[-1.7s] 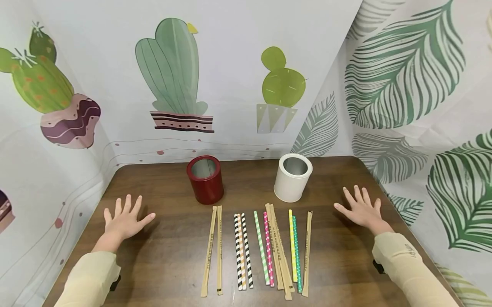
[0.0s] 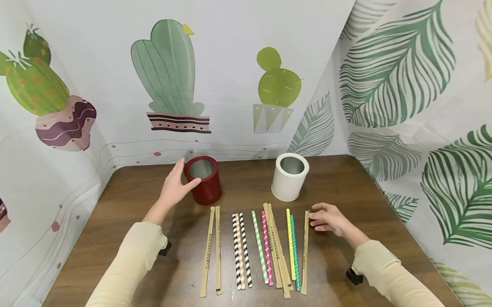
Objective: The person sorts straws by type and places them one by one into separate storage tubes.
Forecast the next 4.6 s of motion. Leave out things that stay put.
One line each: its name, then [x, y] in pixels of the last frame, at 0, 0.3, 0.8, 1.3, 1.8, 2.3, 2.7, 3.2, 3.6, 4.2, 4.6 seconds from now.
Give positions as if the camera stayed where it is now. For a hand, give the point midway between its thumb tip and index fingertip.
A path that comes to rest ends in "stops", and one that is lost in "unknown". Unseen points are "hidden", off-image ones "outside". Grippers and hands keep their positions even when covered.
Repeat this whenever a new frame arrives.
brown paper-wrapped straw: [305, 252] [304, 253] [304, 253] [309, 252] [306, 244] [279, 209] [261, 163] [237, 137] [220, 152] [214, 165] [211, 159]
right hand: [312, 212] [307, 220] [303, 223] [302, 224] [297, 213] [283, 177] [276, 140] [255, 121] [234, 135] [218, 161] [229, 173]

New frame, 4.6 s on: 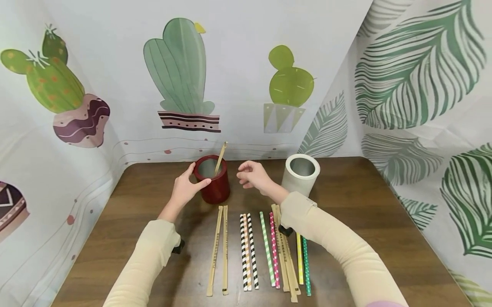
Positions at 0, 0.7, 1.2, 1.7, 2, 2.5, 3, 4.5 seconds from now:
brown paper-wrapped straw: [289, 252] [289, 252] [289, 252] [289, 251] [289, 251] [290, 250] [290, 247] [257, 172]
yellow straw: [300, 252] [300, 252] [300, 252] [300, 252] [300, 252] [300, 252] [310, 253] [329, 252]
dark green dotted straw: [306, 259] [306, 259] [306, 259] [306, 259] [306, 259] [306, 259] [316, 266] [338, 262]
right hand: [238, 173] [268, 200] [281, 206] [282, 212] [280, 213] [279, 213] [277, 210] [264, 135]

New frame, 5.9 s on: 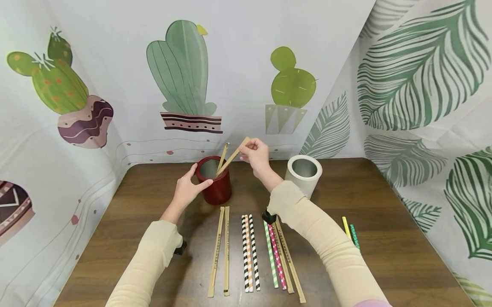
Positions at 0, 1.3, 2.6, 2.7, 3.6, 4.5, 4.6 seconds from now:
right hand: [243, 146] [233, 163] [273, 200] [275, 203] [279, 223] stops

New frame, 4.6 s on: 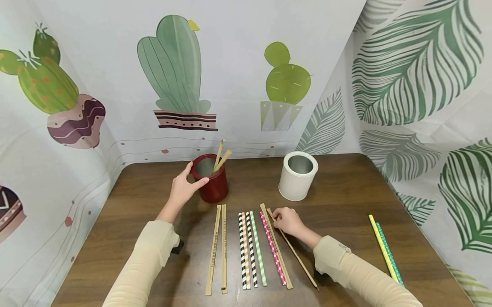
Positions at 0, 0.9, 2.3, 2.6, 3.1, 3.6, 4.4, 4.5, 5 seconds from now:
brown paper-wrapped straw: [292, 248] [284, 230] [248, 147] [241, 145] [235, 148] [229, 157] [223, 159] stops
right hand: [276, 221] [275, 198] [268, 125] [262, 127] [254, 135] [239, 147] [236, 162] [237, 163] [246, 171]

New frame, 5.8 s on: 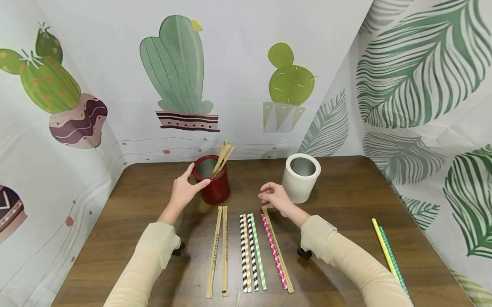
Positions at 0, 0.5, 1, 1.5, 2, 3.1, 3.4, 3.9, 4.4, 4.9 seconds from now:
brown paper-wrapped straw: [278, 249] [277, 249] [278, 249] [280, 251] [295, 251] [286, 214] [275, 194] [261, 163] [249, 140] [238, 151]
right hand: [261, 194] [265, 205] [267, 215] [269, 218] [277, 223] [279, 184] [276, 164] [273, 136] [270, 122] [255, 139]

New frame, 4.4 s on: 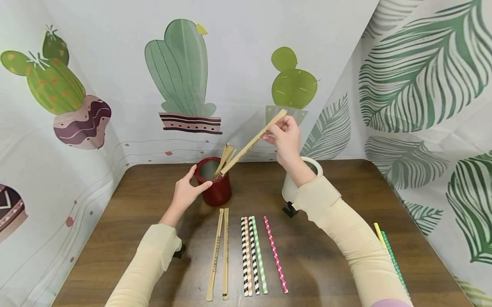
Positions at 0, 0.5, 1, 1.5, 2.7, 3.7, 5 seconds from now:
brown paper-wrapped straw: [252, 142] [241, 153] [232, 160] [226, 165] stops
right hand: [273, 124] [258, 141] [243, 153] [233, 160] [233, 183] [226, 214] [225, 219]

